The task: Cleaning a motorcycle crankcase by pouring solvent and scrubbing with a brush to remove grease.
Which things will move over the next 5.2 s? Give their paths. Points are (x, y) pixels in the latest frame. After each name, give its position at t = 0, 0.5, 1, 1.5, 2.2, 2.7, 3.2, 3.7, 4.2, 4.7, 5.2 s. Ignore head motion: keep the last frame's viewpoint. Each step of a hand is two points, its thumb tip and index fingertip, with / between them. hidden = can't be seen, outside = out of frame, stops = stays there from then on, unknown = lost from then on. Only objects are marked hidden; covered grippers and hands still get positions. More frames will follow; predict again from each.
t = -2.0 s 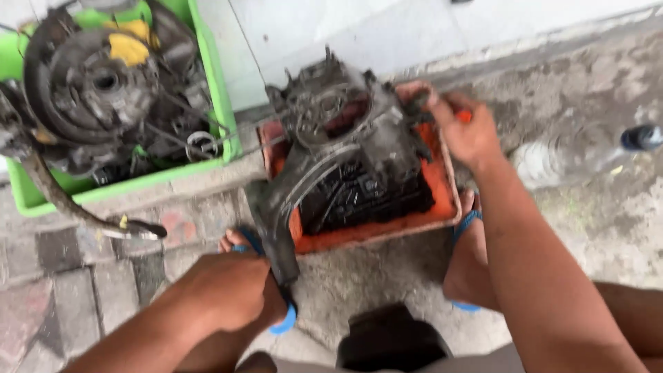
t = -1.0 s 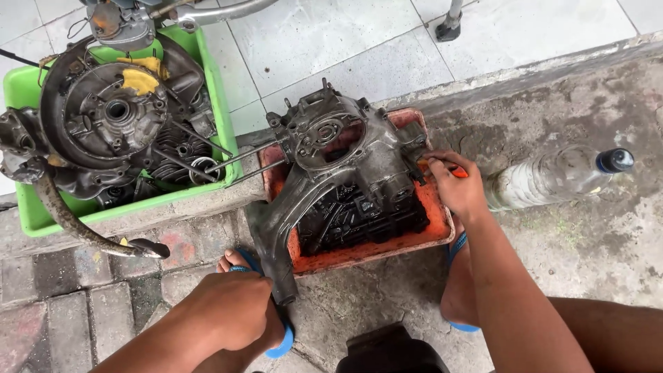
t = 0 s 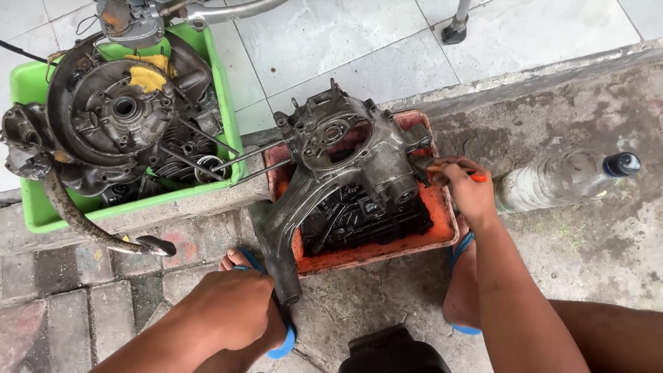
paintbrush with orange-tipped handle: (452, 171) (454, 164) (451, 174) (435, 220) (427, 226) (435, 220) (414, 227) (413, 221) (415, 218) (446, 215) (423, 227)
left hand: (241, 304)/(245, 325) (238, 306)/(246, 313) (243, 309)/(252, 328) (252, 307)/(258, 322) (244, 307)/(251, 325) (244, 305)/(252, 321) (247, 304)/(256, 313) (245, 308)/(250, 321) (242, 306)/(255, 316) (239, 304)/(262, 299) (243, 305)/(262, 304)
right hand: (448, 169)/(434, 168) (448, 166)/(434, 165) (444, 156)/(431, 171) (436, 221)/(425, 216) (426, 223)/(416, 221) (438, 221)/(422, 222) (408, 222)/(406, 208) (411, 217)/(406, 213) (408, 218)/(405, 212) (436, 212)/(433, 208) (430, 225)/(420, 218)

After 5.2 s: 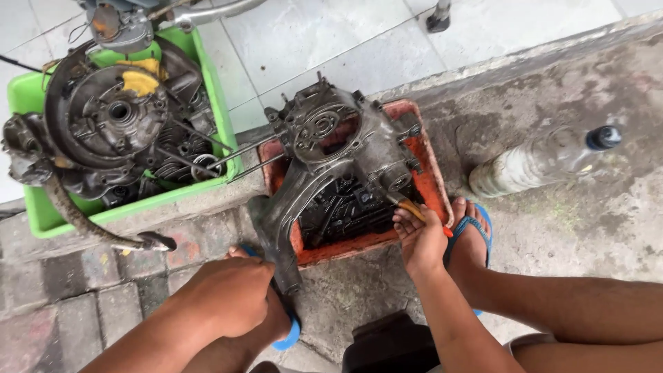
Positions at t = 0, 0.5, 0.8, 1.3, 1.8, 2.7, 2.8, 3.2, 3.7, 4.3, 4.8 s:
paintbrush with orange-tipped handle: (418, 214) (406, 214) (398, 215) (374, 226) (355, 225) (345, 208) (358, 193) (330, 206) (287, 183) (319, 211) (333, 203)
left hand: (245, 295)/(263, 294) (244, 296)/(257, 304) (239, 298)/(251, 311) (239, 297)/(254, 302) (239, 298)/(253, 305) (242, 298)/(253, 310) stops
right hand: (426, 211)/(416, 206) (413, 210)/(398, 205) (393, 209)/(391, 214) (371, 227)/(368, 226) (354, 228)/(351, 217) (342, 210)/(339, 209) (351, 196)/(350, 191) (324, 202)/(315, 201) (271, 196)/(288, 183) (318, 214)/(320, 204) (329, 205)/(326, 197)

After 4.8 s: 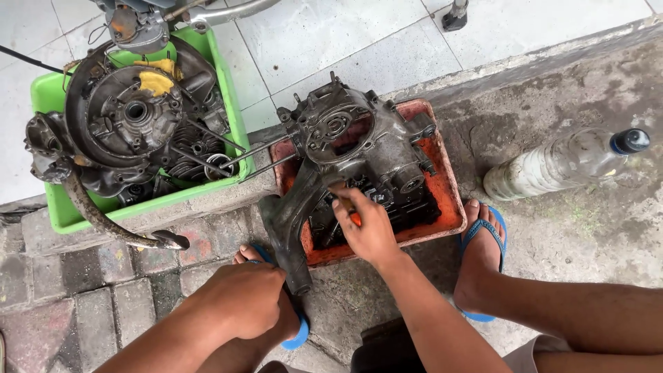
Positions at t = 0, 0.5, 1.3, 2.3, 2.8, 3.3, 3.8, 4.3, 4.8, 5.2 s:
paintbrush with orange-tipped handle: (344, 201) (352, 199) (350, 172) (347, 162) (352, 155) (359, 146) (362, 118) (328, 73) (358, 67) (370, 57)
left hand: (255, 298)/(264, 308) (254, 297)/(270, 302) (256, 296)/(266, 307) (253, 298)/(263, 311) (259, 296)/(265, 309) (253, 297)/(262, 308) (253, 307)/(255, 280) (270, 297)/(267, 309) (272, 294)/(267, 310) (274, 292)/(269, 310)
right hand: (340, 203)/(336, 195) (357, 198)/(345, 191) (345, 178)/(339, 168) (348, 166)/(347, 157) (354, 164)/(356, 159) (355, 148)/(357, 143) (361, 122)/(351, 116) (321, 79)/(321, 76) (352, 64)/(350, 76) (363, 56)/(359, 61)

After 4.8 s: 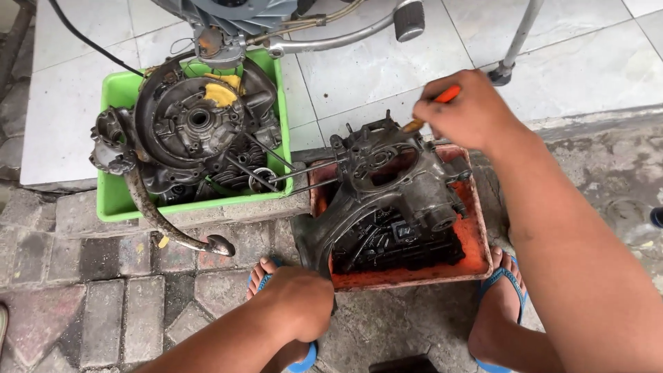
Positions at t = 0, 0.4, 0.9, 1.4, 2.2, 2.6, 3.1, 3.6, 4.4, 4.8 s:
paintbrush with orange-tipped handle: (426, 114) (434, 106) (425, 113) (468, 127) (455, 142) (466, 150) (475, 145) (486, 167) (479, 205) (476, 204)
right hand: (422, 111)/(416, 120) (429, 105)/(423, 108) (428, 112)/(418, 115) (464, 118)/(455, 125) (462, 139)/(454, 143) (467, 146)/(462, 152) (475, 149)/(467, 150) (485, 159)/(486, 161) (485, 200)/(480, 204) (478, 202)/(473, 206)

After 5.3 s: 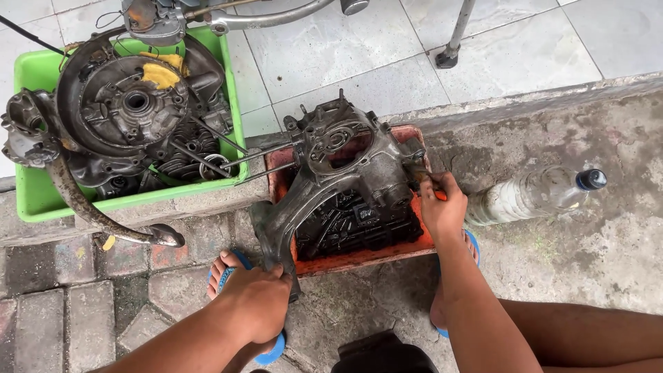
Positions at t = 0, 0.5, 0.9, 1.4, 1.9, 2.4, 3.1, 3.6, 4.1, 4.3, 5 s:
paintbrush with orange-tipped handle: (427, 183) (430, 186) (439, 175) (415, 188) (398, 184) (363, 197) (301, 190) (296, 178) (298, 181) (295, 200) (318, 196)
left hand: (268, 302)/(289, 283) (268, 300)/(292, 278) (271, 298)/(297, 274) (277, 295)/(301, 274) (272, 299)/(297, 276) (277, 298)/(296, 279) (277, 303)/(289, 291) (278, 308)/(285, 305) (277, 311)/(283, 309) (274, 314)/(282, 312) (276, 307)/(286, 303)
right hand: (431, 182)/(429, 183) (433, 181)/(431, 186) (436, 174)/(434, 177) (411, 181)/(412, 188) (396, 184)/(395, 185) (355, 200)/(356, 198) (296, 205)/(303, 191) (286, 202)/(295, 190) (288, 209)/(295, 195) (290, 217)/(299, 206) (315, 203)/(319, 203)

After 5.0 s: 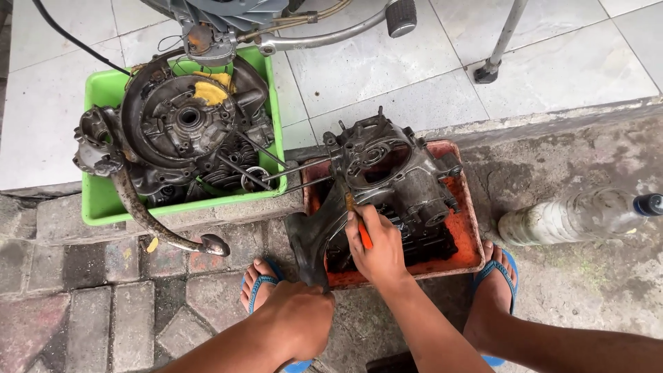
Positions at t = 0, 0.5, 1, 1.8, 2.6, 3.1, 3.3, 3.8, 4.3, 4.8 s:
paintbrush with orange-tipped handle: (354, 212) (352, 203) (341, 190) (337, 192) (343, 117) (342, 116) (344, 112) (343, 187) (345, 244) (310, 222)
left hand: (313, 322)/(321, 318) (309, 326)/(316, 325) (310, 328)/(308, 336) (310, 326)/(311, 334) (304, 330)/(305, 343) (315, 332)/(312, 342) (315, 332)/(312, 341) (319, 331)/(316, 337) (308, 340)/(315, 334) (317, 362)/(312, 354)
right hand: (351, 219)/(355, 219) (349, 219)/(351, 218) (339, 204)/(346, 204) (335, 201)/(338, 191) (340, 106)/(350, 128) (334, 110)/(342, 121) (333, 108)/(340, 104) (347, 203)/(352, 208) (344, 250)/(342, 244) (312, 236)/(306, 236)

